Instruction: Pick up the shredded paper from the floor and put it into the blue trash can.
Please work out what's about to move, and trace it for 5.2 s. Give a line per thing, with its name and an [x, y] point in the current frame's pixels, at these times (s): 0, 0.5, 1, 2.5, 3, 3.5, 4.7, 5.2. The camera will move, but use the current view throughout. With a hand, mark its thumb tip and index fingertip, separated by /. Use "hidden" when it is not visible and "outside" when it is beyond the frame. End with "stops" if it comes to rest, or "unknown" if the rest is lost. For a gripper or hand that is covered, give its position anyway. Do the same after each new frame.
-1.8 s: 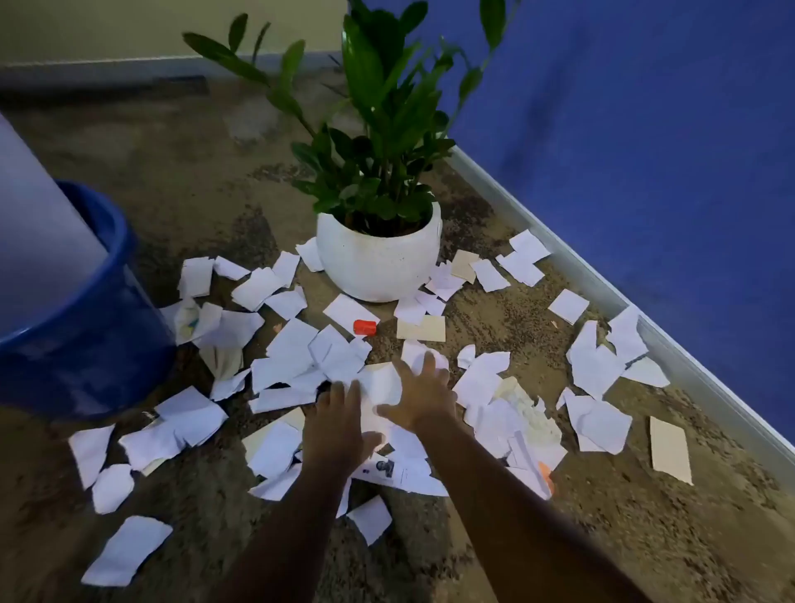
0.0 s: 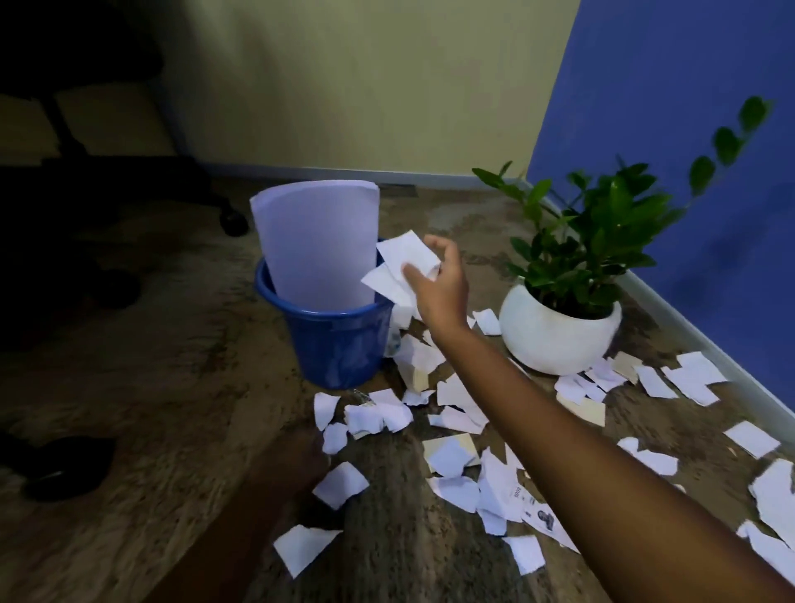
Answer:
pointed white paper scrap: [303, 547] [324, 566] [304, 502] [360, 360] hidden hidden hidden hidden
bunch of white paper scraps: [340, 485] [340, 485] [330, 484] [420, 316] [373, 284] hidden hidden hidden
beige paper piece: hidden hidden hidden [365, 420] [365, 420] [362, 419] [383, 395] hidden
small white paper scrap: [324, 409] [324, 409] [324, 409] [324, 409] [324, 409] [329, 402] [359, 380] hidden
left hand: [334, 462]/[323, 446] [324, 575]/[313, 524] [297, 488]/[295, 462] [365, 353]/[362, 347] [355, 264]/[317, 250] [338, 398]/[334, 371] [377, 400]/[365, 371] [373, 434]/[370, 407]
right hand: [406, 265]/[425, 240] [366, 341]/[363, 327] [327, 491]/[330, 451] [429, 319]/[430, 308] [377, 276]/[389, 249] [373, 411]/[373, 390] [370, 381]/[375, 380] [381, 244]/[371, 233]

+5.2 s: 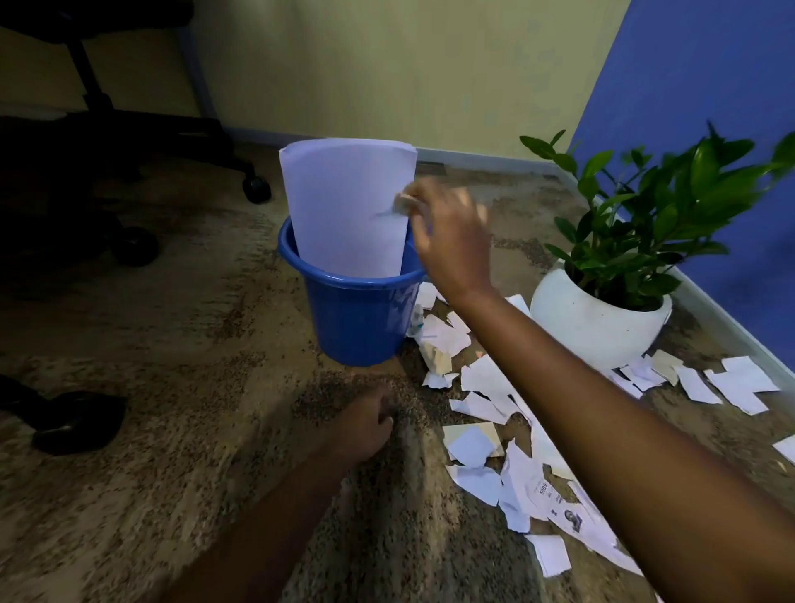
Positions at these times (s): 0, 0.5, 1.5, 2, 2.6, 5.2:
left hand: [392, 415]/[389, 386] [429, 458]/[425, 429] [479, 456]/[468, 433] [451, 459]/[439, 440] [477, 423]/[516, 469] [354, 260]/[353, 257]
right hand: [420, 206]/[408, 192] [454, 338]/[443, 309] [493, 458]/[485, 458] [493, 519]/[498, 464] [487, 480]/[473, 451] [439, 254]/[425, 240]

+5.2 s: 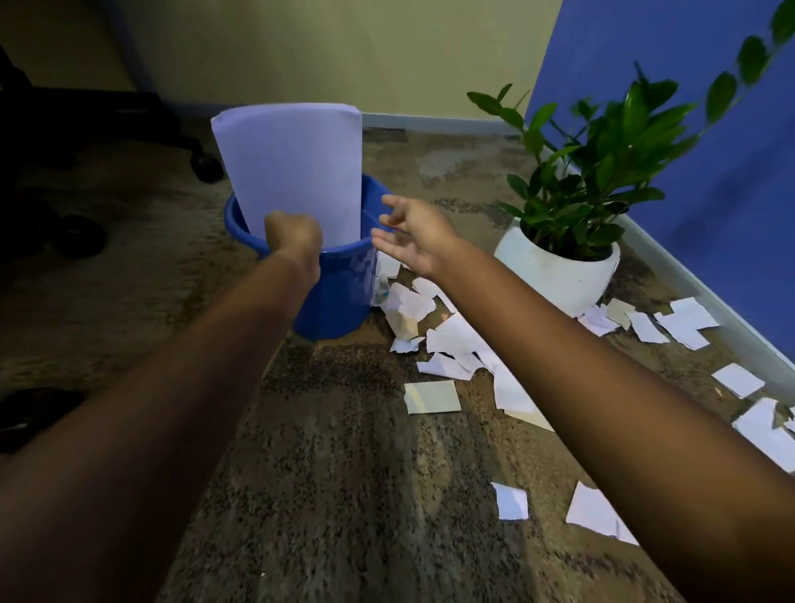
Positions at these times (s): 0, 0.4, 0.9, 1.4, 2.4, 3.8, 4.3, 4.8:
bunch of white paper scraps: [509, 501] [509, 501] [519, 510] [567, 491] [556, 454] [542, 444] [516, 398] [431, 243]
bunch of crumpled paper scraps: [665, 463] [665, 463] [665, 463] [665, 463] [665, 463] [582, 462] [580, 410] [480, 273]
left hand: [304, 231]/[304, 228] [391, 328]/[387, 281] [508, 488]/[494, 463] [545, 483]/[535, 476] [574, 465]/[556, 449] [531, 468]/[522, 458] [511, 411]/[489, 405] [427, 259]/[409, 251]
right hand: [387, 218]/[375, 205] [476, 402]/[470, 394] [510, 507]/[503, 476] [580, 499]/[594, 461] [563, 469]/[567, 413] [582, 487]/[581, 462] [584, 426]/[594, 406] [477, 281]/[483, 266]

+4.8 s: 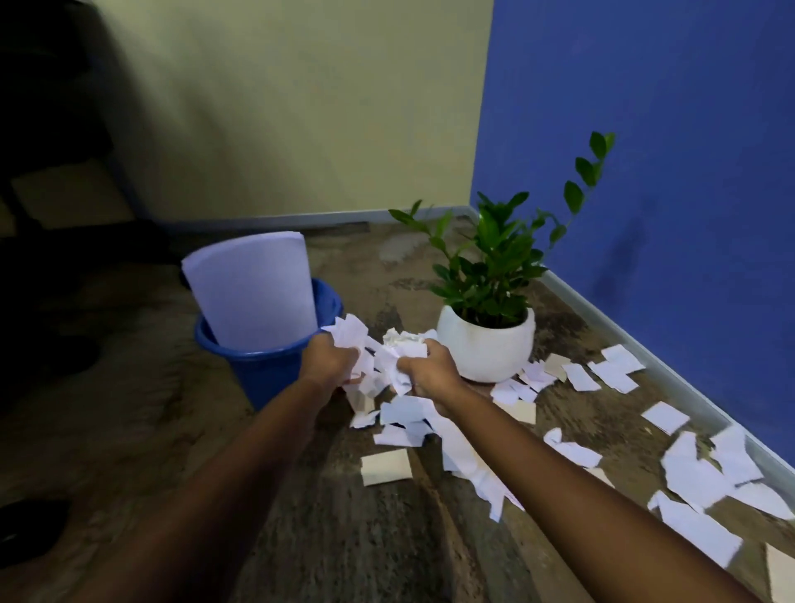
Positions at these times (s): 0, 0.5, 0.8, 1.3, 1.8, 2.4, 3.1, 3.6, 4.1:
bunch of white paper scraps: [350, 338] [253, 294] hidden hidden hidden hidden hidden hidden hidden
bunch of crumpled paper scraps: [401, 354] [301, 294] hidden hidden hidden hidden hidden hidden hidden
beige rectangular paper piece: [386, 466] [386, 466] [386, 466] [386, 466] [386, 466] [390, 459] [378, 419] [377, 415] [337, 304]
bunch of white paper scraps: [404, 416] [404, 416] [404, 416] [404, 416] [402, 407] [386, 414] [413, 400] [414, 405] [371, 294]
left hand: [352, 350]/[342, 343] [263, 292]/[256, 297] [260, 287]/[256, 308] [396, 331]/[402, 308] [382, 476]/[375, 433] [392, 474]/[386, 445] [383, 426]/[371, 393] [373, 417]/[371, 400] [334, 303]/[329, 291]
right hand: [396, 362]/[406, 347] [294, 306]/[302, 294] [288, 280]/[296, 284] [411, 346]/[402, 354] [395, 450]/[396, 412] [397, 418]/[394, 415] [419, 397]/[422, 401] [421, 403]/[424, 400] [377, 303]/[375, 295]

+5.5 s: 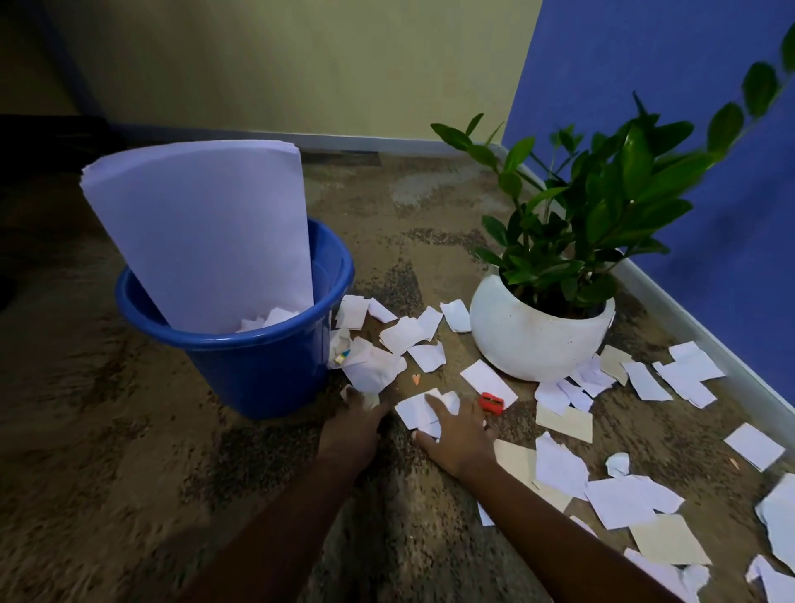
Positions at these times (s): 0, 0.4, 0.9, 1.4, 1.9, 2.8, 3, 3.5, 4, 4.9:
bunch of white paper scraps: [426, 412] [427, 418] [456, 394] [411, 422] [389, 432] [349, 255] [244, 206] hidden hidden hidden
white paper scraps: hidden hidden [497, 497] [497, 497] [465, 474] [419, 297] [330, 250] hidden hidden hidden
bunch of beige and white paper scraps: [540, 470] [540, 470] [540, 470] [540, 470] [540, 470] [540, 470] [540, 470] [540, 470] [540, 470] [546, 499]
left hand: [372, 421]/[377, 394] [365, 406]/[370, 386] [449, 375]/[444, 397] [424, 437]/[414, 426] [395, 442]/[376, 429] [364, 278]/[352, 271] [284, 228]/[271, 222] [276, 283]/[225, 254] [452, 419]/[454, 372] [511, 505]/[490, 469]
right hand: [411, 429]/[427, 389] [442, 414]/[430, 401] [464, 381]/[439, 361] [464, 425]/[448, 391] [496, 511]/[429, 444] [403, 297]/[397, 294] [332, 260]/[317, 246] [296, 301]/[279, 245] [492, 429]/[483, 411] [550, 527]/[545, 505]

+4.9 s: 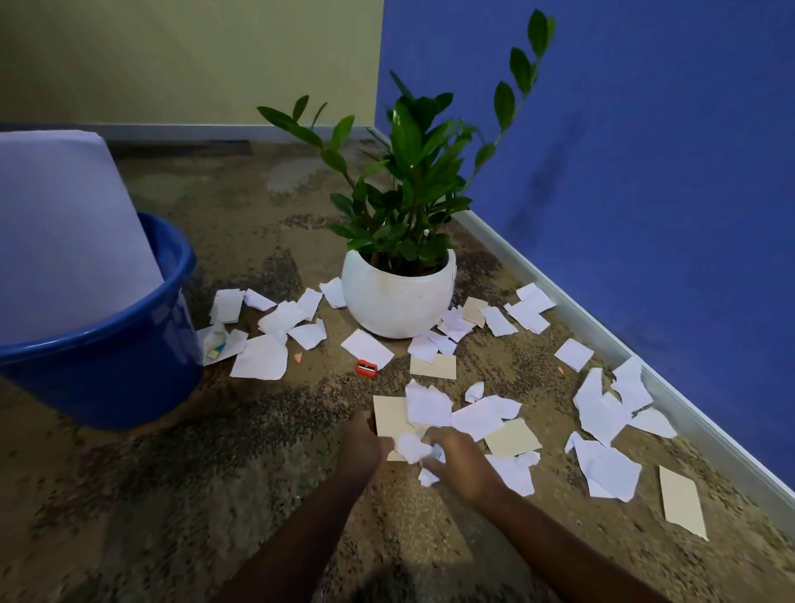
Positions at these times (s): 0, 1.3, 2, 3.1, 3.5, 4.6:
bunch of beige and white paper scraps: [409, 430] [315, 354] [102, 236] hidden hidden hidden
torn white paper scrap: [483, 415] [483, 415] [483, 415] [483, 415] [479, 424] [401, 422]
beige paper scrap: [512, 438] [512, 438] [512, 438] [512, 438] [505, 437] [485, 435]
left hand: [387, 445]/[371, 420] [328, 366]/[334, 345] [160, 262]/[161, 245] [343, 437]/[326, 384] [382, 461]/[372, 426] [387, 413]/[382, 395]
right hand: [419, 453]/[417, 438] [339, 349]/[317, 316] [174, 314]/[151, 219] [409, 423]/[414, 400] [463, 444]/[487, 401] [451, 430]/[449, 380]

